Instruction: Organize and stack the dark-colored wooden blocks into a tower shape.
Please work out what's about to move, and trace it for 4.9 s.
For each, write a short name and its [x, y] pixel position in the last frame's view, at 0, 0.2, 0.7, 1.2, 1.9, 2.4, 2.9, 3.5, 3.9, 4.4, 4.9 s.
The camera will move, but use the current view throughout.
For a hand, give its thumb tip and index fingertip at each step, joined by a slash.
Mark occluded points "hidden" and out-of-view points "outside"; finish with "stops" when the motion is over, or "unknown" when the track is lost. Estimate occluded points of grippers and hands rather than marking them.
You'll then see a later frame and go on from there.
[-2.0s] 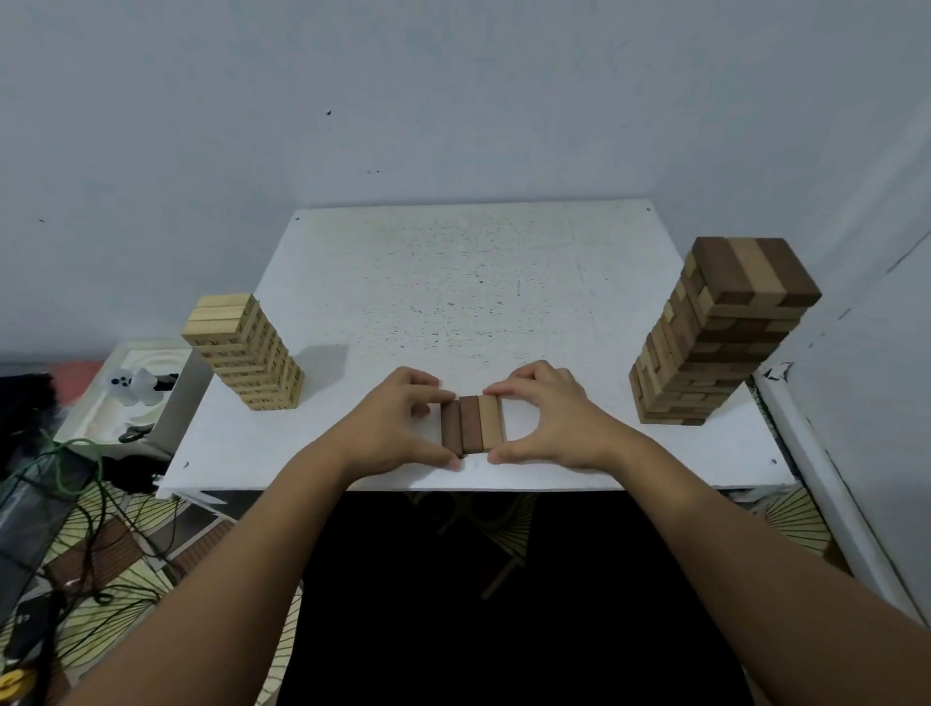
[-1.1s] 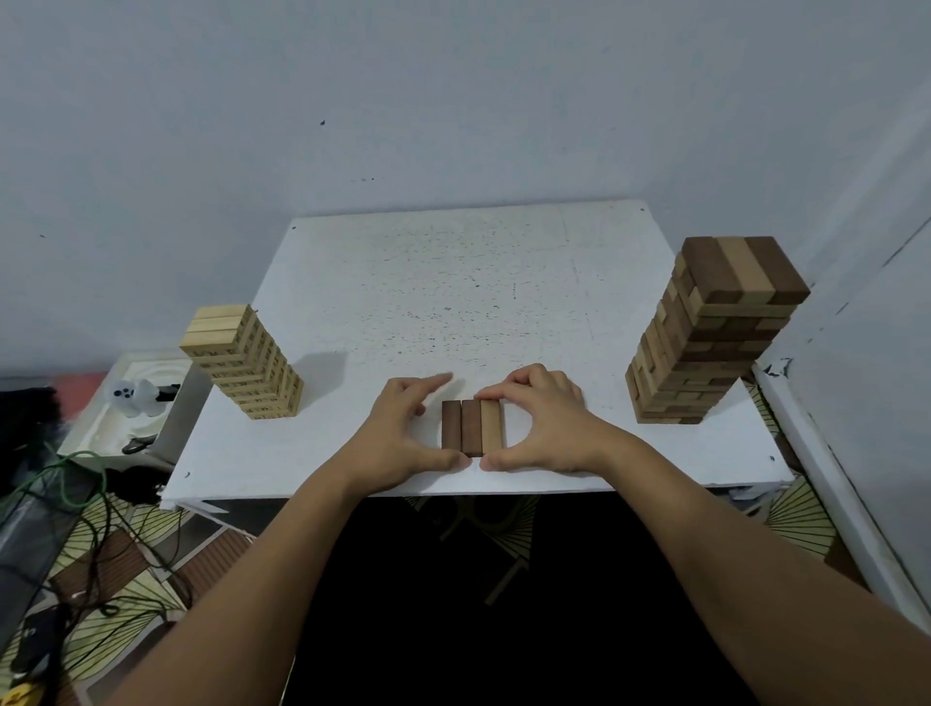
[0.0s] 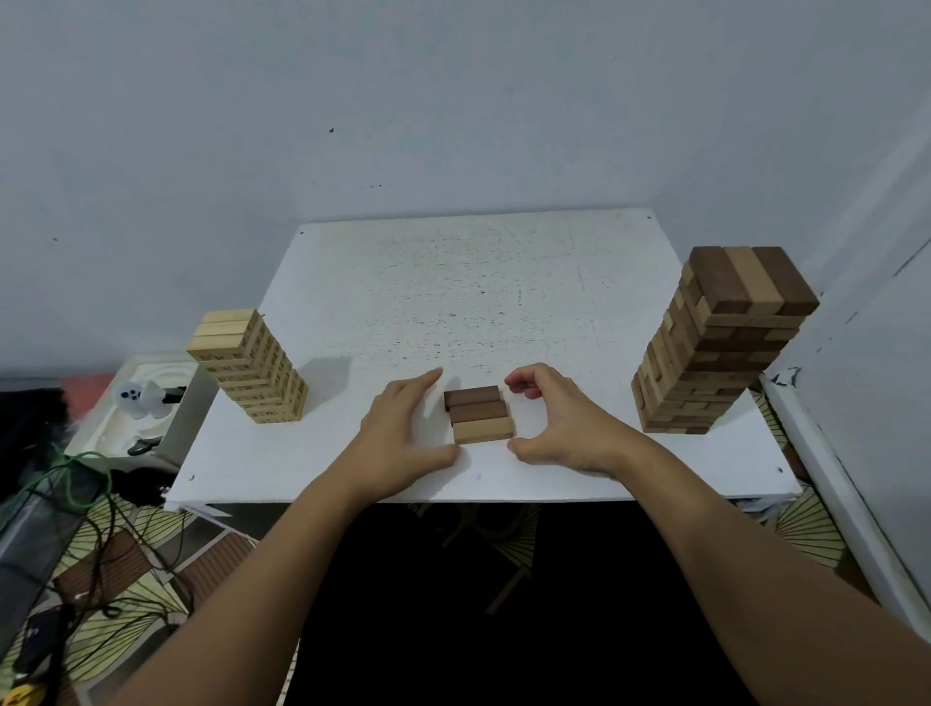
set of three brown wooden blocks: [479, 415] [479, 415] [479, 413] [478, 413] [478, 412] [479, 413] [478, 413] [467, 382] [459, 284] [642, 230] [770, 255]
left hand: [460, 450]/[439, 371] [464, 450]/[441, 395] [463, 443]/[446, 404] [461, 445]/[444, 412] [461, 447]/[449, 423] [461, 446]/[442, 405] [464, 450]/[447, 378] [450, 416]/[446, 355] [435, 330]/[433, 255] [605, 276]/[606, 198] [734, 282]/[724, 223]
right hand: [511, 445]/[509, 382] [511, 442]/[509, 397] [502, 439]/[508, 410] [501, 444]/[515, 426] [500, 442]/[508, 418] [500, 441]/[510, 396] [503, 441]/[489, 367] [493, 413]/[477, 350] [491, 315]/[471, 238] [677, 270]/[651, 184] [799, 292]/[770, 213]

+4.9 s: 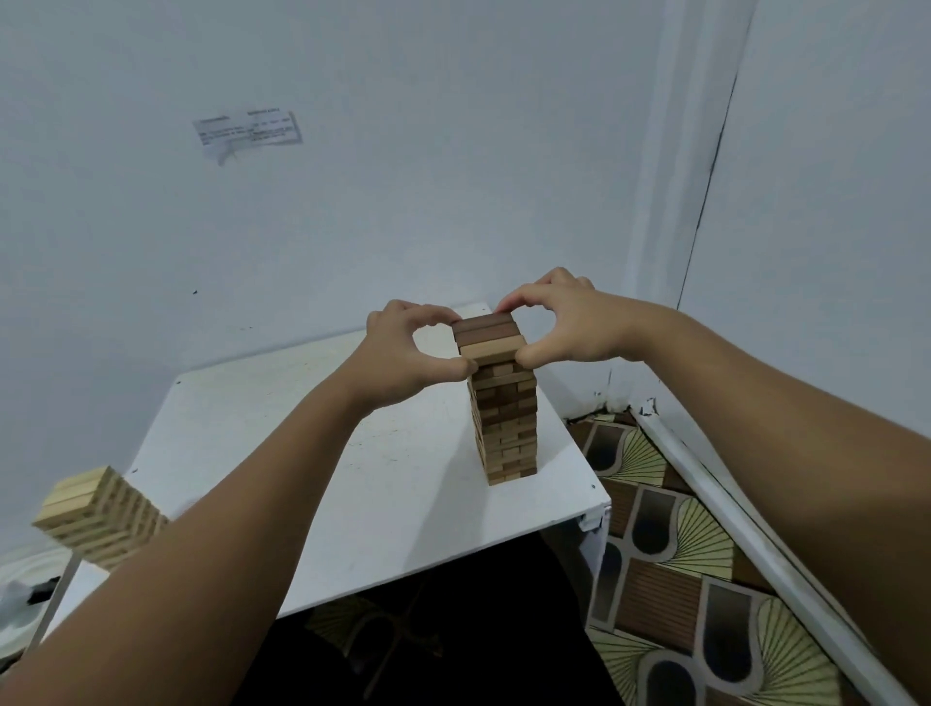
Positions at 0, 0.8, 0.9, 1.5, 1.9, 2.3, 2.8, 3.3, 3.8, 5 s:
left hand: [472, 360]/[466, 320] [482, 353]/[453, 303] [461, 309]/[440, 293] [439, 293]/[494, 316] [452, 293]/[506, 317] [440, 306]/[484, 319] [450, 303]/[506, 328] [429, 315]/[507, 323] [429, 317]/[511, 323] [443, 356]/[513, 357]
right hand: [519, 357]/[493, 309] [521, 334]/[507, 296] [536, 295]/[517, 282] [530, 295]/[504, 302] [519, 304]/[489, 311] [526, 299]/[493, 310] [524, 305]/[493, 317] [547, 311]/[499, 320] [543, 313]/[487, 330] [551, 352]/[492, 366]

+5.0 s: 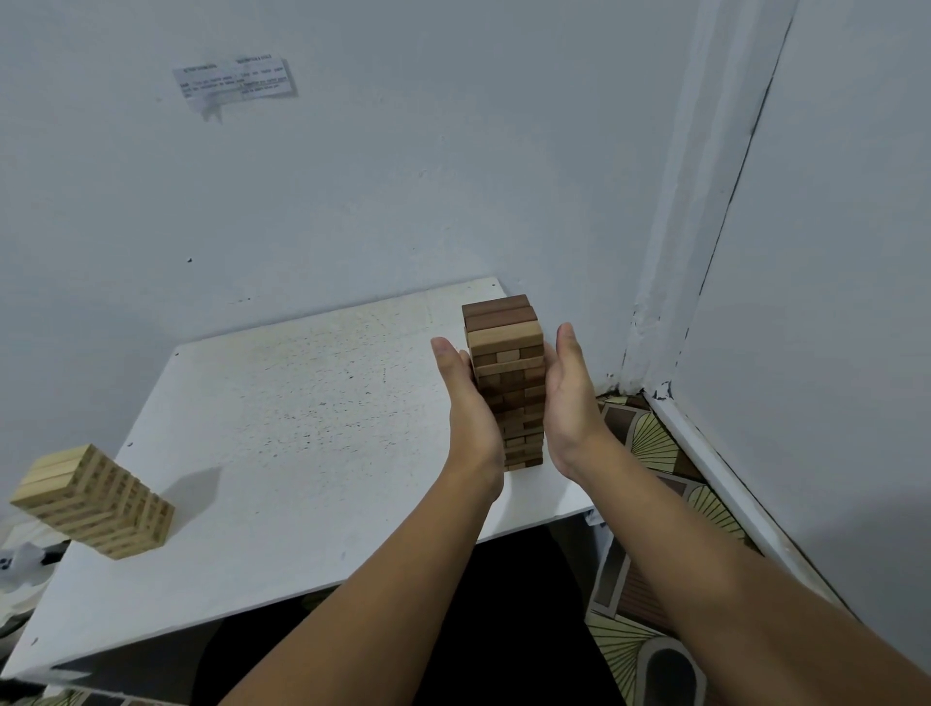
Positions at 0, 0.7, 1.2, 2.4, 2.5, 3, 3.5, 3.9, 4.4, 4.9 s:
set of three brown wooden blocks: [502, 322] [502, 322] [502, 322] [502, 322] [502, 322] [502, 322] [503, 321] [502, 320] [498, 319] [482, 308]
tall dark wooden block tower: [514, 396] [514, 396] [514, 396] [514, 396] [514, 396] [512, 388] [510, 386] [510, 386] [504, 383] [490, 371]
left hand: [441, 338]/[521, 340] [447, 370]/[515, 364] [453, 385]/[501, 376] [512, 479]/[478, 416] [512, 478]/[481, 418] [518, 476]/[490, 424] [521, 469]/[495, 425] [519, 464]/[494, 422] [516, 462]/[491, 422] [502, 450]/[484, 409]
right hand: [563, 335]/[497, 348] [562, 364]/[502, 373] [562, 380]/[509, 381] [540, 473]/[529, 401] [539, 474]/[528, 402] [530, 472]/[522, 410] [531, 474]/[520, 418] [528, 472]/[519, 417] [524, 468]/[515, 415] [510, 455]/[504, 408]

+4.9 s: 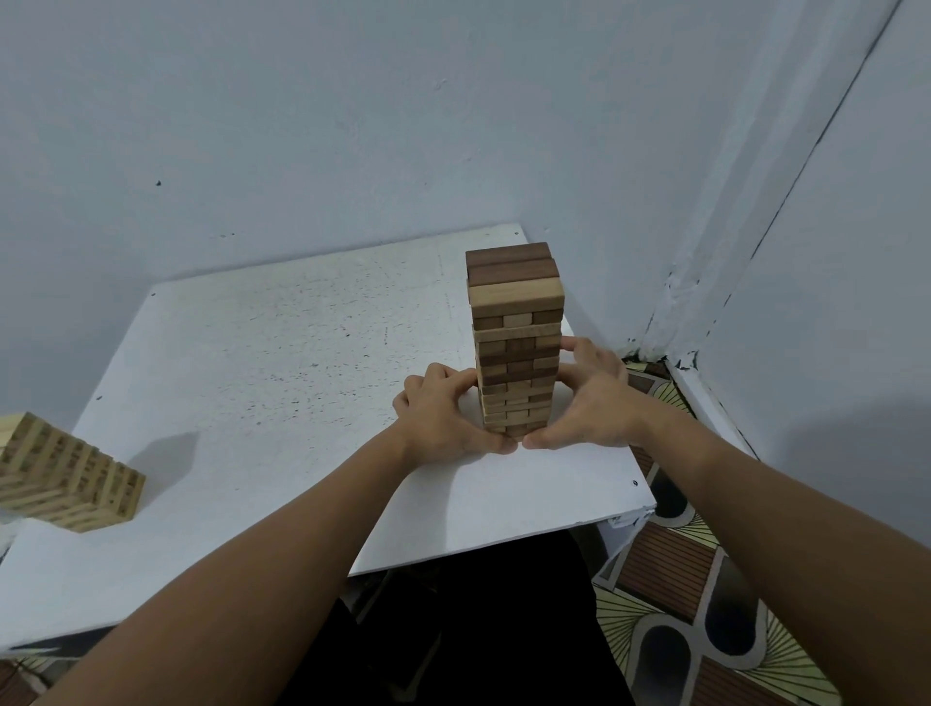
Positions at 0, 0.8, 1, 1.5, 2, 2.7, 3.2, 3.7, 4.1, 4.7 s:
set of three brown wooden blocks: [514, 275] [462, 249] [449, 241] [420, 213] [411, 188] [405, 180] stops
tall dark wooden block tower: [516, 355] [471, 326] [459, 316] [434, 286] [427, 258] stops
left hand: [519, 439]/[500, 387] [478, 406]/[462, 357] [467, 396]/[452, 349] [447, 365]/[432, 324] [438, 336]/[425, 302] [432, 346]/[408, 291] [400, 378]/[367, 333] [335, 422]/[314, 374] [96, 413]/[68, 363] outside
right hand: [528, 445]/[524, 387] [485, 411]/[480, 365] [473, 401]/[470, 353] [451, 369]/[450, 326] [443, 340]/[445, 295] [444, 343]/[452, 285] [453, 372]/[481, 322] [391, 417]/[409, 372] [218, 429]/[242, 383] [97, 412]/[128, 408]

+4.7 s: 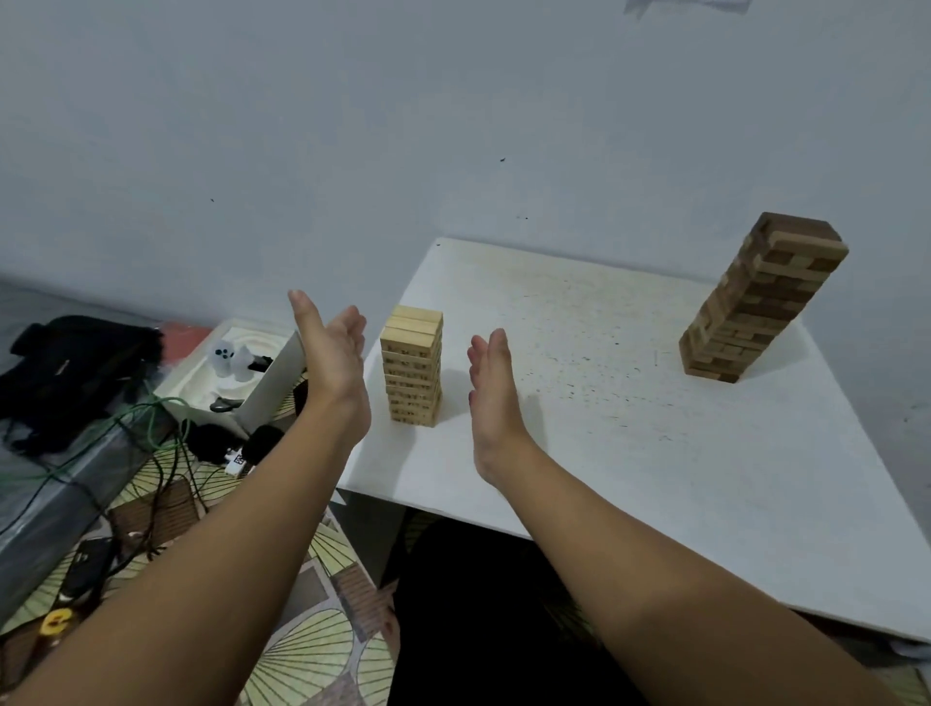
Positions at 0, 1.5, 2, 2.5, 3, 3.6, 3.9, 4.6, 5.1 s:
left hand: [304, 293]/[360, 310] [301, 304]/[367, 310] [338, 280]/[395, 292] [344, 282]/[401, 296] [339, 293]/[439, 320] [334, 313]/[429, 328] [342, 314]/[437, 333] [342, 324]/[439, 339] [339, 330]/[428, 338]
right hand: [493, 335]/[473, 337] [471, 325]/[450, 314] [454, 312]/[410, 319] [447, 307]/[415, 308] [451, 329]/[396, 324] [460, 344]/[410, 342] [451, 345]/[395, 338] [452, 358]/[398, 350] [453, 357]/[400, 349]

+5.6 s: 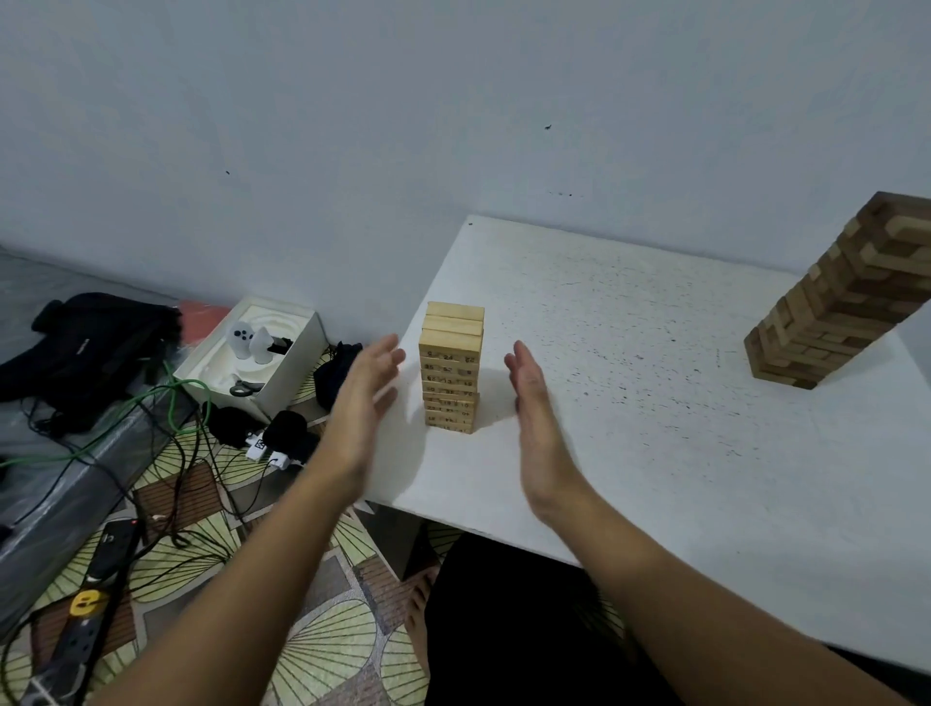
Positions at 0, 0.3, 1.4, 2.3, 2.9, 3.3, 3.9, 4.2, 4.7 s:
small light wooden block tower: [451, 367] [451, 367] [450, 364] [451, 362] [451, 361] [455, 358] [487, 340] [523, 320] [594, 289]
left hand: [395, 353]/[407, 339] [430, 440]/[423, 365] [440, 432]/[445, 381] [447, 434]/[453, 376] [449, 430]/[455, 380] [454, 427]/[457, 376] [479, 408]/[482, 369] [511, 389]/[516, 353] [574, 353]/[574, 319]
right hand: [511, 368]/[509, 344] [465, 444]/[479, 366] [459, 427]/[470, 379] [451, 428]/[467, 377] [450, 424]/[466, 376] [453, 419]/[469, 374] [482, 400]/[494, 359] [512, 384]/[526, 351] [572, 350]/[588, 313]

